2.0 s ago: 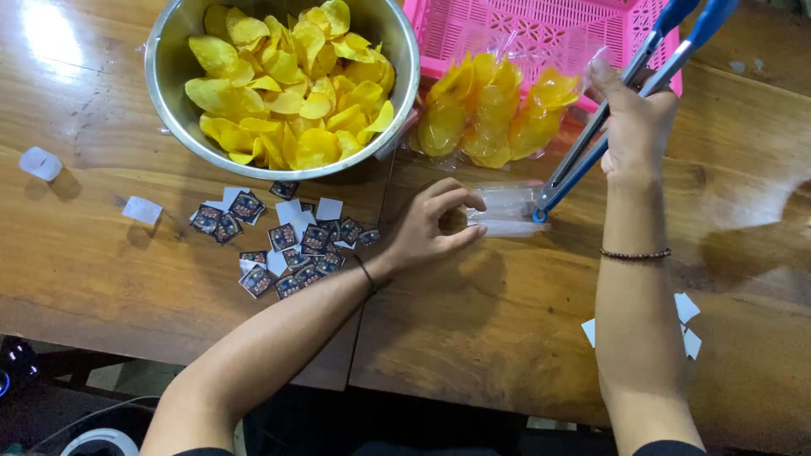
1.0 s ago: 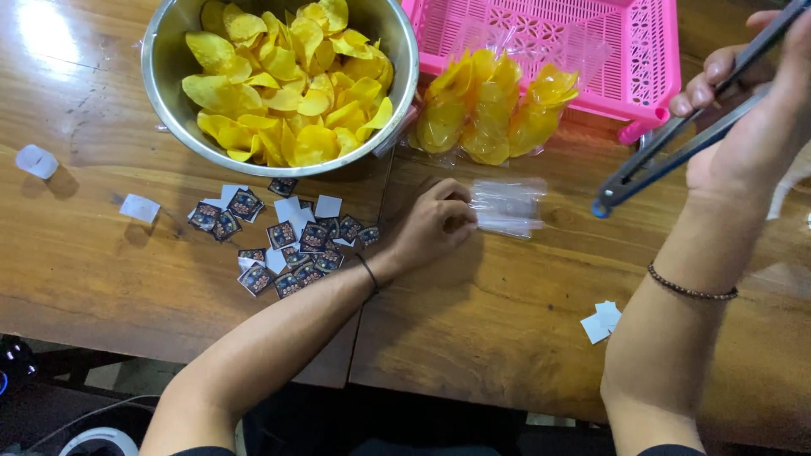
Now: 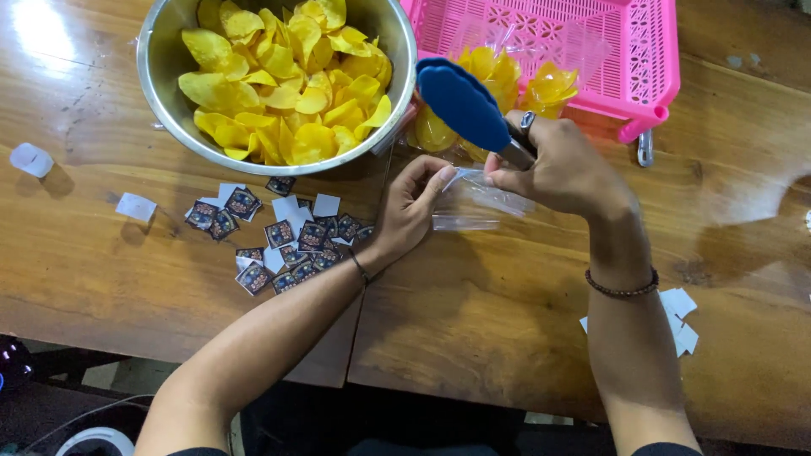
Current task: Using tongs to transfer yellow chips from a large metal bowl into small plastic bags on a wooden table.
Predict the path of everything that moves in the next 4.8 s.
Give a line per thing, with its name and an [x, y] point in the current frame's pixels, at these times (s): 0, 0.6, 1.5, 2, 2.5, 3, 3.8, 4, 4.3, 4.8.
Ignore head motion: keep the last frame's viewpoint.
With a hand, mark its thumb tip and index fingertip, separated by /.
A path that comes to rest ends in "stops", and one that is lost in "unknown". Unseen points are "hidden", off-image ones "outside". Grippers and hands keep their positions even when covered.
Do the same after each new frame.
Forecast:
blue-tipped metal tongs: [513, 149] [513, 136] [505, 157] [536, 135] [561, 136] [605, 113] [645, 99] [643, 96] [631, 101] [532, 143]
small clear plastic bag: [466, 196] [461, 199] [452, 205] [463, 208] [472, 204] [485, 190] [518, 155] [517, 157] [512, 168] [450, 217]
left hand: [450, 166]/[458, 169] [467, 197]/[456, 185] [442, 182]/[459, 167] [464, 200]/[472, 187] [479, 199]/[470, 196] [476, 201]/[463, 207] [461, 184]/[463, 187] [455, 178]/[456, 202] [459, 182]/[460, 165] [489, 234]/[460, 145]
right hand: [486, 185]/[494, 167] [475, 166]/[489, 153] [464, 203]/[480, 175] [492, 170]/[497, 155] [503, 178]/[512, 150] [538, 154]/[564, 128] [578, 94]/[601, 101] [573, 94]/[597, 97] [558, 106]/[579, 110] [477, 161]/[485, 156]

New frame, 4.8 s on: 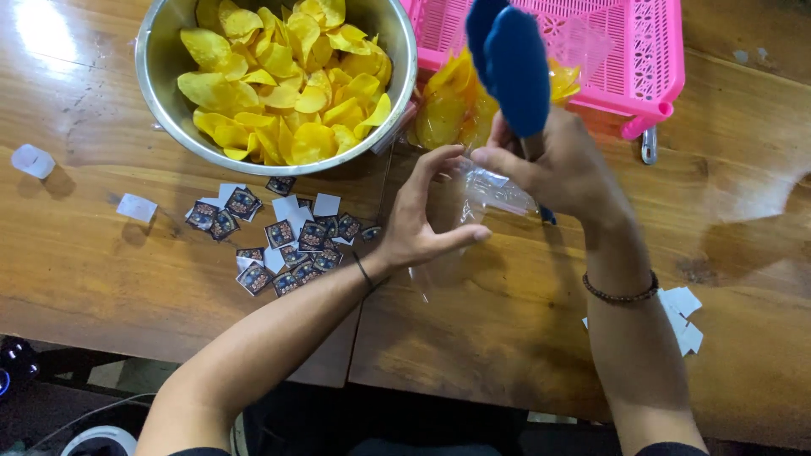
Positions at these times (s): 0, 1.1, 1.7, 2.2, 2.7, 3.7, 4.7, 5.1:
blue-tipped metal tongs: [532, 139] [623, 152] [650, 170] [645, 188] [617, 203] [578, 206] [572, 215] [593, 191]
small clear plastic bag: [450, 215] [452, 177] [453, 180] [459, 190] [472, 199] [463, 206] [469, 206] [497, 182]
left hand: [489, 232]/[459, 142] [457, 185]/[447, 147] [445, 185]/[451, 146] [458, 188]/[464, 152] [477, 213]/[479, 167] [477, 203]/[477, 177] [524, 251]/[515, 185] [489, 199]/[469, 136]
right hand: [477, 159]/[485, 153] [579, 148]/[570, 143] [588, 183]/[598, 156] [563, 197]/[579, 176] [516, 220]/[540, 188] [574, 238]/[575, 187] [554, 243]/[561, 202] [586, 222]/[592, 167]

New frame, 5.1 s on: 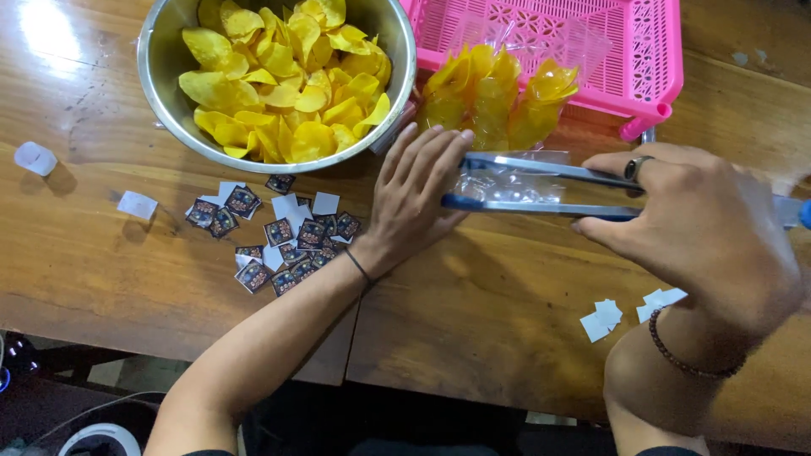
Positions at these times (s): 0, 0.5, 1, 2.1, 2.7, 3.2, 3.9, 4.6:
blue-tipped metal tongs: [589, 193] [592, 181] [615, 182] [624, 184] [684, 176] [692, 104] [477, 59] [544, 63]
small clear plastic bag: [494, 184] [485, 174] [487, 172] [490, 169] [463, 149] stops
left hand: [486, 200]/[466, 137] [449, 181]/[463, 142] [448, 182]/[449, 141] [402, 140]/[440, 130] [391, 132]/[421, 132] [410, 143]/[436, 151] [422, 148]/[447, 160] [412, 146]/[442, 155]
right hand: [582, 224]/[588, 168] [589, 209]/[587, 151] [608, 204]/[607, 148] [622, 211]/[636, 150] [712, 217]/[732, 165] [702, 159]/[737, 87] [473, 82]/[478, 27] [554, 93]/[576, 47]

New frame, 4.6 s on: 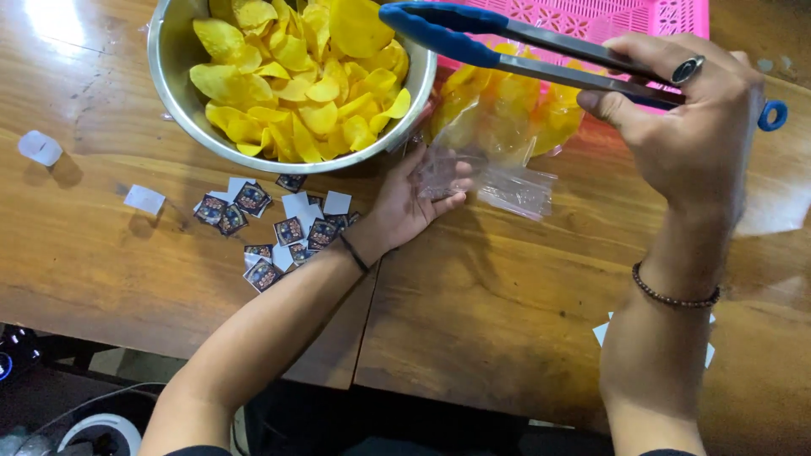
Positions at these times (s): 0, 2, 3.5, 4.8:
blue-tipped metal tongs: [570, 63] hidden [722, 183] [639, 180]
small clear plastic bag: [479, 146] [469, 131] [471, 140] [501, 160]
yellow chip: [361, 25] hidden [510, 134] [442, 163]
left hand: [424, 144]/[455, 154] [408, 136]/[438, 141] [413, 133]/[438, 139] [431, 144]/[455, 125]

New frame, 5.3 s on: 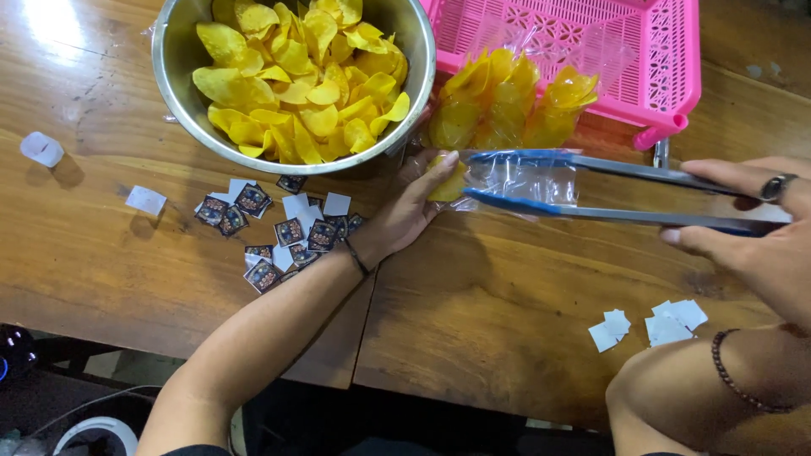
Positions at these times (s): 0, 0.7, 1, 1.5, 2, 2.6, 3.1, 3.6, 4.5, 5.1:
blue-tipped metal tongs: [653, 193] [549, 104] [492, 55] [494, 25] outside [538, 47] [716, 133] [669, 156] [528, 108] [429, 102]
small clear plastic bag: [507, 177] [488, 147] [469, 140] [480, 134] [479, 137] [474, 129] [472, 124] [475, 136] [472, 120] [475, 125]
yellow chip: [445, 180] [432, 172] [429, 172] [431, 172] [431, 172] [429, 169] [425, 163] [429, 167] [432, 166] [428, 175]
yellow chip: hidden hidden hidden hidden hidden outside [558, 54] [512, 111] hidden hidden
left hand: [453, 159]/[462, 156] [431, 139]/[448, 147] [430, 142]/[447, 149] [433, 148]/[447, 148] [434, 148]/[448, 150] [430, 145]/[444, 147] [418, 137]/[433, 127] [423, 142]/[437, 133] [424, 143]/[450, 146] [428, 147]/[439, 139]
right hand: [670, 231]/[689, 165] [781, 122]/[760, 90] [472, 81]/[501, 29] unknown

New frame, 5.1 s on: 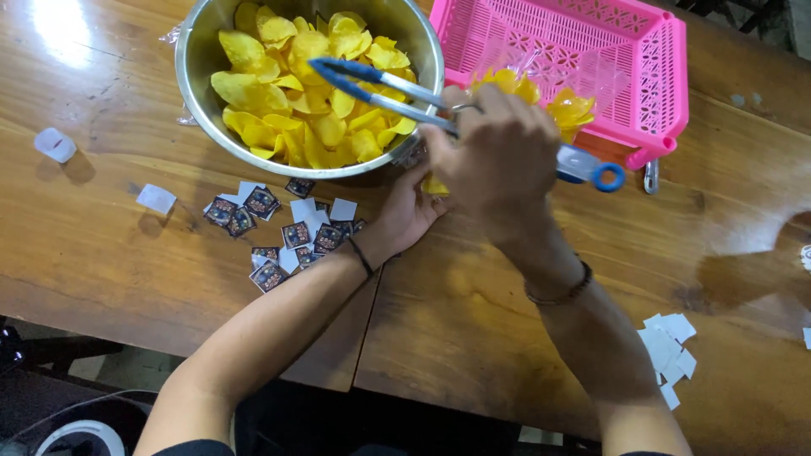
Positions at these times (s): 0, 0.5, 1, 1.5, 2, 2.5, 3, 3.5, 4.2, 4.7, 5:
blue-tipped metal tongs: [444, 114] [652, 100] [696, 147] [658, 166] [672, 157] [679, 107] [675, 121] [684, 131] [688, 128] [690, 128] [683, 130]
yellow chip: [317, 70] [483, 15] [522, 74] [503, 120] [463, 162] stops
left hand: [436, 158]/[446, 150] [437, 152]/[449, 144] [429, 148]/[443, 146] [428, 148]/[447, 143] [435, 151]/[448, 139] [433, 152]/[448, 143] [438, 152]/[449, 143] [441, 151]/[448, 133] [439, 154]/[447, 135] stops
right hand: [424, 114]/[451, 104] [659, 128]/[672, 97] [713, 168]/[714, 145] [676, 182]/[692, 159] [682, 184]/[703, 135] [621, 143]/[724, 73] [613, 153]/[717, 54] [622, 157]/[730, 64] [623, 157]/[722, 64] [614, 165]/[728, 61] [615, 155]/[718, 57]

